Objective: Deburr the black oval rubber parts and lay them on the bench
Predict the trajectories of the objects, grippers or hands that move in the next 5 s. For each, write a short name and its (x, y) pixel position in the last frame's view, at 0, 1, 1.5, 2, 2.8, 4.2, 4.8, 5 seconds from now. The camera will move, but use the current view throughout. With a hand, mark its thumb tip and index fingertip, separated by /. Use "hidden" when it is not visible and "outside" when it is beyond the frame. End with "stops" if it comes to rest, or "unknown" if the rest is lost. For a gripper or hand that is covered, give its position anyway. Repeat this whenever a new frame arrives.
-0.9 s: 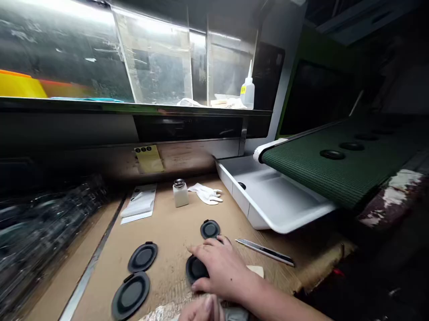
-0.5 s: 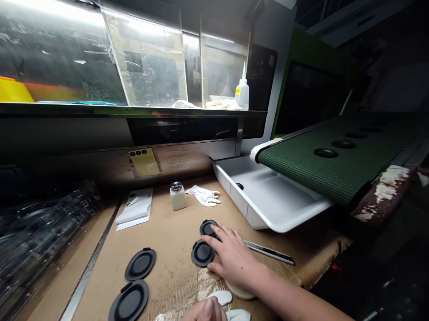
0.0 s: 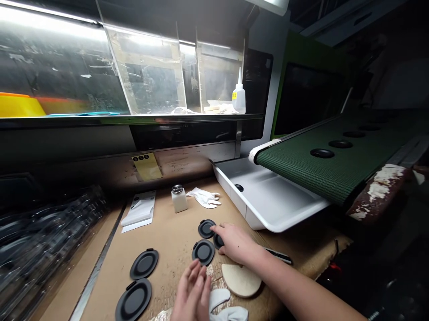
black oval rubber part: (219, 240) (226, 223) stops
black oval rubber part: (322, 152) (288, 173) (266, 187) (203, 295) (202, 292) stops
cream half-round felt pad: (241, 279) (241, 279) (241, 279) (239, 281) (227, 253) (224, 251) (207, 317) (224, 301)
left hand: (198, 270)/(195, 262) (204, 235)/(202, 229) unknown
right hand: (222, 253)/(211, 229) (300, 148)/(296, 138) (270, 200)/(258, 169) (243, 305)/(227, 274) (224, 253)/(215, 248) (222, 255)/(214, 250) (210, 312)/(199, 316) (223, 298)/(215, 305)

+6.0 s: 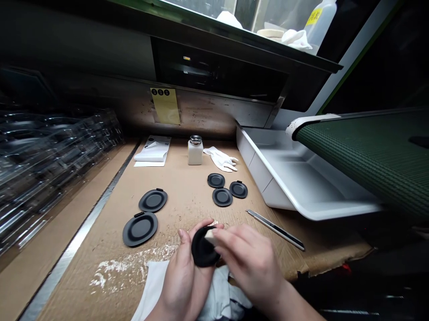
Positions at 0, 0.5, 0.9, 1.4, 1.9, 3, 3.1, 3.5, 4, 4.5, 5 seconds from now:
black oval rubber part: (206, 246) (205, 247) (205, 247) (205, 245) (209, 246) (210, 246) (211, 248) (208, 245) (209, 246) (225, 259) (228, 264)
cream half-round felt pad: (216, 238) (235, 229) (204, 255) (202, 260) (218, 254) (232, 239) (217, 237) (252, 220) (246, 244) stops
silver utility knife: (276, 229) (276, 229) (276, 229) (276, 229) (276, 229) (276, 229) (276, 229) (273, 227) (270, 225) (272, 226) (274, 256)
left hand: (188, 228)/(210, 221) (184, 229)/(207, 221) (183, 230)/(207, 223) (183, 230)/(208, 225) (190, 231)/(212, 226) (193, 227)/(213, 220) (195, 227)/(215, 222) (194, 228)/(210, 221) (194, 231)/(207, 219) (243, 272)/(228, 233) (244, 273)/(235, 239)
right hand: (227, 244)/(216, 232) (231, 230)/(227, 219) (209, 259)/(202, 246) (210, 265)/(201, 255) (225, 260)/(213, 251) (243, 242)/(229, 236) (226, 244)/(214, 238) (259, 226)/(249, 216) (262, 220)/(259, 216) (265, 223)/(260, 222) (286, 259)/(268, 249)

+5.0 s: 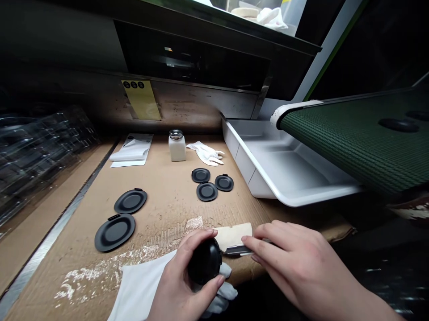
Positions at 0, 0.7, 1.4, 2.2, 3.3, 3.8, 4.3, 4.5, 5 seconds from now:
black oval rubber part: (204, 261) (205, 260) (204, 259) (167, 212) hidden hidden (136, 218) stops
black oval rubber part: hidden hidden (254, 152) hidden (243, 141) (251, 97) (203, 213) (184, 258) (188, 243)
cream half-round felt pad: (233, 237) (233, 237) (233, 237) (233, 237) (233, 237) (233, 237) (233, 237) (228, 242) (199, 270)
silver utility knife: (247, 249) (244, 253) (251, 230) (263, 205) stops
left hand: (220, 269)/(212, 234) (218, 268)/(212, 234) (218, 265)/(209, 232) (183, 241)/(202, 254) unknown
right hand: (260, 250)/(244, 242) (257, 256)/(248, 254) (261, 231)/(250, 227) (172, 197)/(173, 199) (242, 149)/(241, 144) (242, 134)/(225, 103) (234, 259)/(217, 231) (231, 257)/(215, 236) (208, 265)/(197, 261)

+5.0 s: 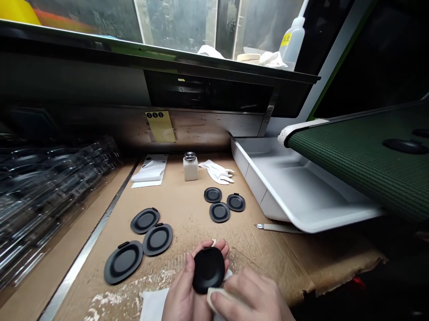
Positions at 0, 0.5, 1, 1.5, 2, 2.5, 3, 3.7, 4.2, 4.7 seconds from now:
cream half-round felt pad: (219, 300) (238, 247) (225, 259) (229, 286) (224, 273) (236, 273) (203, 258) (227, 260) (229, 240) (197, 283)
left hand: (195, 252)/(212, 244) (203, 252)/(211, 240) (196, 250)/(213, 244) (196, 251)/(212, 245) (197, 251)/(214, 244) (196, 250)/(212, 244) (194, 251)/(211, 246) (191, 252)/(212, 243) (190, 254)/(210, 242) (181, 253)/(211, 245)
right hand: (230, 296)/(220, 290) (241, 251)/(230, 243) (232, 262)/(219, 256) (237, 284)/(224, 276) (228, 284)/(217, 270) (242, 277)/(232, 274) (210, 265)/(198, 260) (237, 269)/(226, 256) (220, 247)/(213, 237) (203, 295)/(193, 282)

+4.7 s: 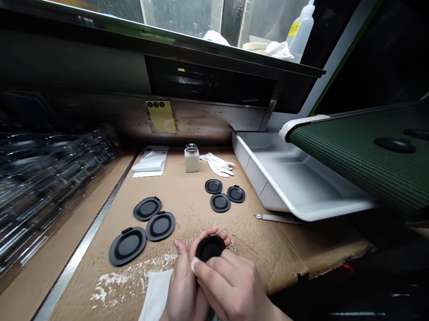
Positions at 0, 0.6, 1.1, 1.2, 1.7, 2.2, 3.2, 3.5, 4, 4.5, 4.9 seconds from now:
cream half-round felt pad: (198, 266) (206, 265) (204, 257) (204, 243) (212, 243) (248, 222) (215, 265) (228, 255) (226, 250) (246, 236) (260, 243)
left hand: (184, 237)/(213, 230) (188, 237)/(214, 232) (189, 237)/(214, 230) (190, 237)/(213, 230) (189, 237)/(212, 228) (189, 237)/(212, 227) (191, 237)/(214, 232) (191, 237)/(213, 232) (196, 235)/(217, 230) stops
right hand: (206, 273)/(196, 262) (213, 273)/(204, 265) (214, 265)/(204, 251) (209, 262)/(199, 246) (218, 252)/(208, 240) (236, 224)/(236, 214) (224, 272)/(215, 262) (238, 260)/(230, 249) (233, 256)/(221, 249) (253, 244)/(245, 233) (275, 219)/(268, 215)

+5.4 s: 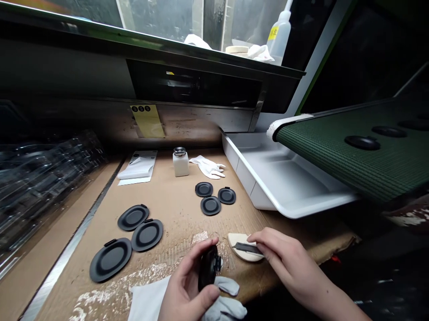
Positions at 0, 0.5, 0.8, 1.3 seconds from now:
black oval rubber part: (208, 268) (219, 275) stops
silver utility knife: (253, 249) (264, 268) stops
left hand: (217, 278)/(208, 242) (238, 283)/(224, 247) (238, 282)/(225, 247) (232, 285)/(224, 248)
right hand: (262, 245)/(250, 246) (263, 267)/(255, 262) (262, 268)/(256, 265) (263, 269)/(258, 268)

